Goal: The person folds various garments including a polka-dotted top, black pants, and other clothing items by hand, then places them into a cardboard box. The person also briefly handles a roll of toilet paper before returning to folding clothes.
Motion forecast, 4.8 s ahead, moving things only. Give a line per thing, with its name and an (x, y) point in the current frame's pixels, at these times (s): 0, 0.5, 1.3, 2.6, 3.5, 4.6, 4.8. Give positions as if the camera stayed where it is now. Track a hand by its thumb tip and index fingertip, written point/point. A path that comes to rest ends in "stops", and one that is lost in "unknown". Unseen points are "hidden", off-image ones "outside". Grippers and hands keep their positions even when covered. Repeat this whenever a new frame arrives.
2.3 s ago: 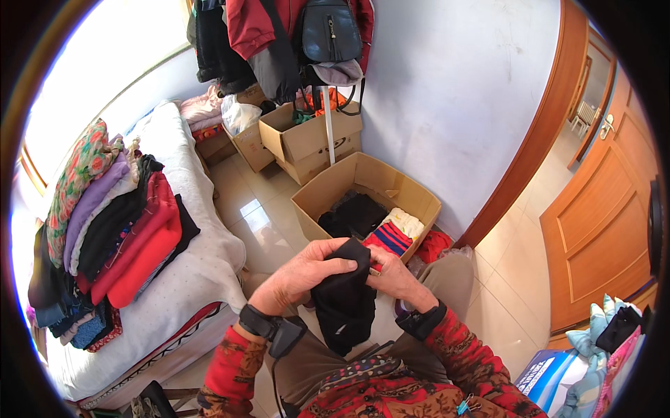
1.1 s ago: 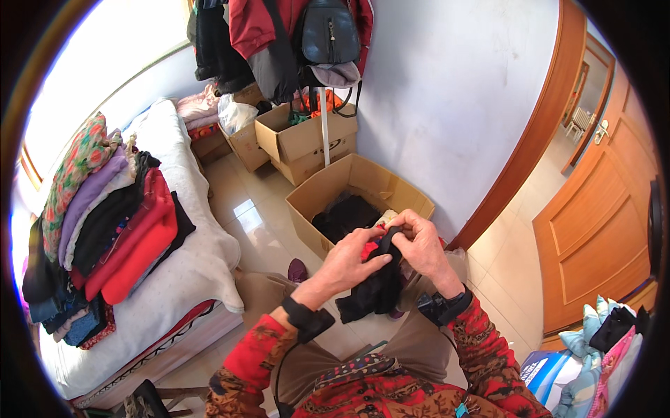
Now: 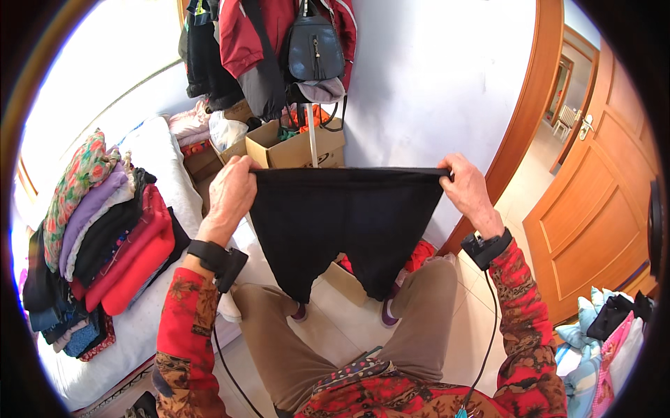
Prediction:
black shorts: (345, 219) (345, 197) (343, 232) (314, 220) (254, 211) (301, 216) (317, 205)
left hand: (246, 173)/(254, 169) (235, 134)/(228, 133) (336, 156)/(343, 169) (324, 152)/(315, 157) (215, 101)/(231, 95) (192, 141)/(203, 141) (208, 163)/(216, 162)
right hand: (445, 177)/(445, 169) (457, 148)/(442, 141) (353, 161)/(342, 155) (332, 245)/(320, 223) (330, 325)/(325, 318) (407, 227)/(409, 224) (420, 199)/(420, 197)

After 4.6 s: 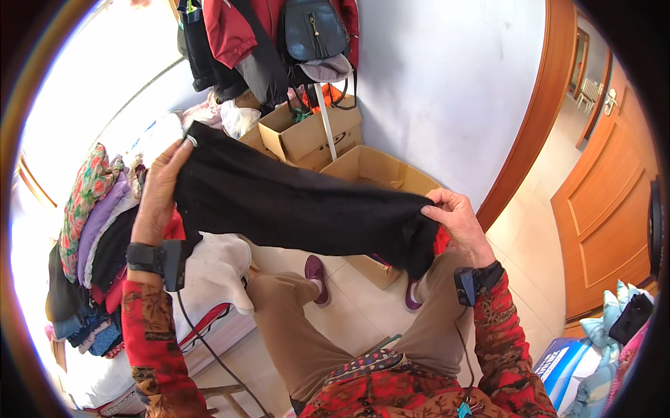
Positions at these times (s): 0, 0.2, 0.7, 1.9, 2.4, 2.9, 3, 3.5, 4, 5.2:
black shorts: (304, 207) (323, 192) (324, 206) (376, 268) (372, 275) (370, 279) (373, 283) (374, 289) (374, 297) (365, 290)
left hand: (186, 142)/(198, 139) (208, 159)/(216, 157) (213, 147)/(222, 147) (327, 278)/(357, 294) (319, 258)/(361, 251) (329, 263)/(358, 259) (335, 265)/(356, 263) (332, 273)/(348, 272) (325, 279)/(344, 276) (316, 277)/(318, 293)
right hand: (423, 211)/(425, 208) (437, 180)/(437, 178) (414, 211)/(408, 215) (397, 237)/(383, 230) (399, 237)/(380, 238) (392, 248)/(383, 245) (394, 250)/(387, 246) (394, 263)/(387, 263) (401, 273)/(398, 268) (407, 260)/(400, 265)

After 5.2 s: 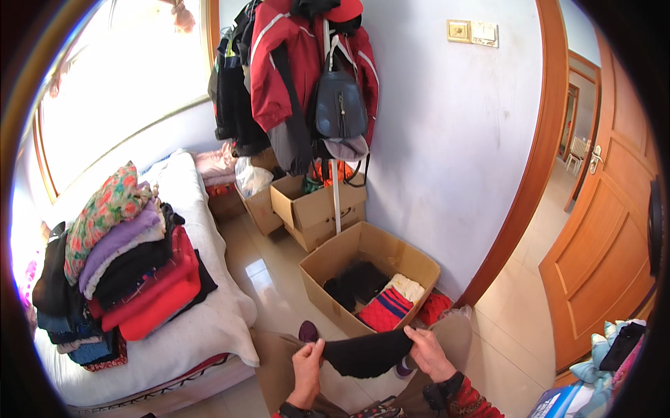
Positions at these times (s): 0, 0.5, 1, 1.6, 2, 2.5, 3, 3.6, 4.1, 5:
black shorts: (366, 353) (364, 310) (366, 287) (361, 305) (355, 307) (361, 301) (366, 295) (351, 344) (364, 325) (375, 262)
left hand: (321, 339)/(322, 354) (311, 280)/(313, 283) (317, 261)/(322, 252) (319, 274)/(321, 259) (317, 290)/(319, 275) (321, 293)/(319, 284) (370, 333)/(363, 326) (355, 320)/(351, 307) (353, 289)/(355, 289) (368, 273)/(370, 278)
right hand: (406, 328)/(399, 332) (411, 274)/(404, 276) (415, 247)/(412, 239) (406, 273)/(398, 261) (396, 282)/(393, 277) (400, 261)/(399, 258) (375, 256)/(371, 252) (363, 292)/(356, 293) (381, 323)/(373, 314) (414, 266)/(406, 264)

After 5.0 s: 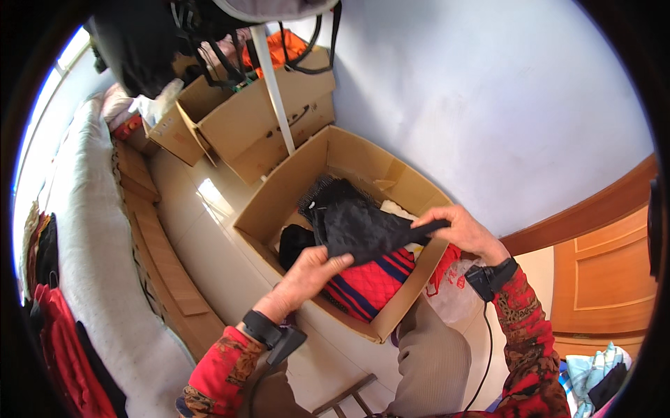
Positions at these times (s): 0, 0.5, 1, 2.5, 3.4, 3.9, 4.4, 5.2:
black shorts: (361, 228) (379, 260) (374, 252) (344, 204) (338, 210) (341, 213) stops
left hand: (351, 260)/(354, 259) (359, 278)/(357, 282) (374, 281)/(356, 275) (325, 224)/(338, 213) (348, 217)/(333, 193) (345, 203)/(334, 184) (340, 203)/(339, 187) (338, 199)/(332, 185)
right hand: (431, 234)/(418, 228) (404, 245)/(399, 241) (399, 245)/(403, 242) (426, 226)/(428, 223) (428, 227)/(428, 225) (420, 234)/(424, 231) (352, 213)/(350, 207) (370, 234)/(371, 233)

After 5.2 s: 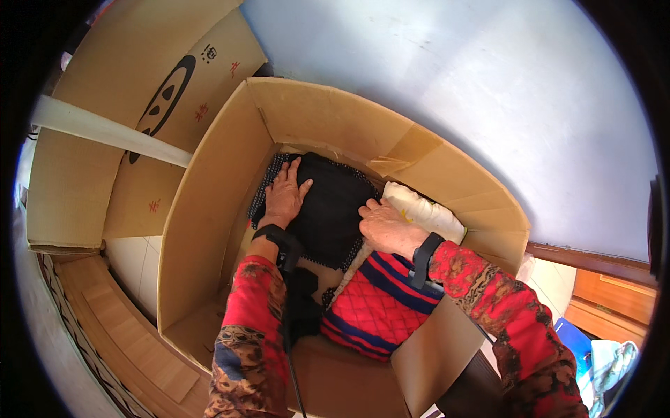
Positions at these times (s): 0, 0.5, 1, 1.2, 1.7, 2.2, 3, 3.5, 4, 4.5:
black shorts: (327, 207) (311, 210) stops
black leggings: (301, 305) (285, 318) (282, 312) (287, 328) outside hidden hidden hidden hidden hidden
left hand: (310, 181)/(296, 159) (291, 299)/(285, 259) (259, 307)/(248, 278) (250, 317)/(241, 308) outside unknown
right hand: (371, 236)/(372, 231) (445, 289)/(445, 271) (450, 290)/(459, 281) (447, 285)/(455, 277) (418, 308)/(412, 288) outside outside unknown

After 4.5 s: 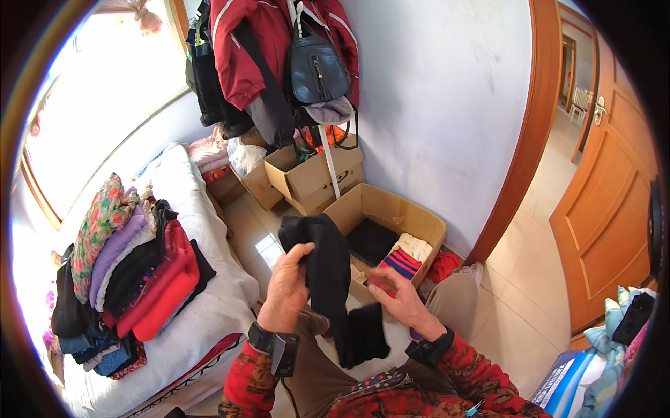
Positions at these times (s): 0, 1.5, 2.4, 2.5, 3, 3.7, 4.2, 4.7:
black leggings: (331, 282) (362, 299) (370, 221) (381, 214) (384, 224) (368, 329) (372, 302) (371, 271)
left hand: (309, 243)/(317, 240) (356, 278)/(359, 256) (370, 267)/(371, 247) (374, 284)/(380, 271) (377, 351)/(393, 337) (354, 322)/(372, 312) (330, 273)/(354, 279) (341, 231)/(351, 230)
right hand: (371, 290)/(373, 276) (372, 260)/(378, 250) (344, 18)/(341, 31) (359, 16)/(354, 29) (350, 69)/(358, 74) (408, 287)/(400, 313) (388, 278)/(382, 276) (394, 218)/(391, 222)

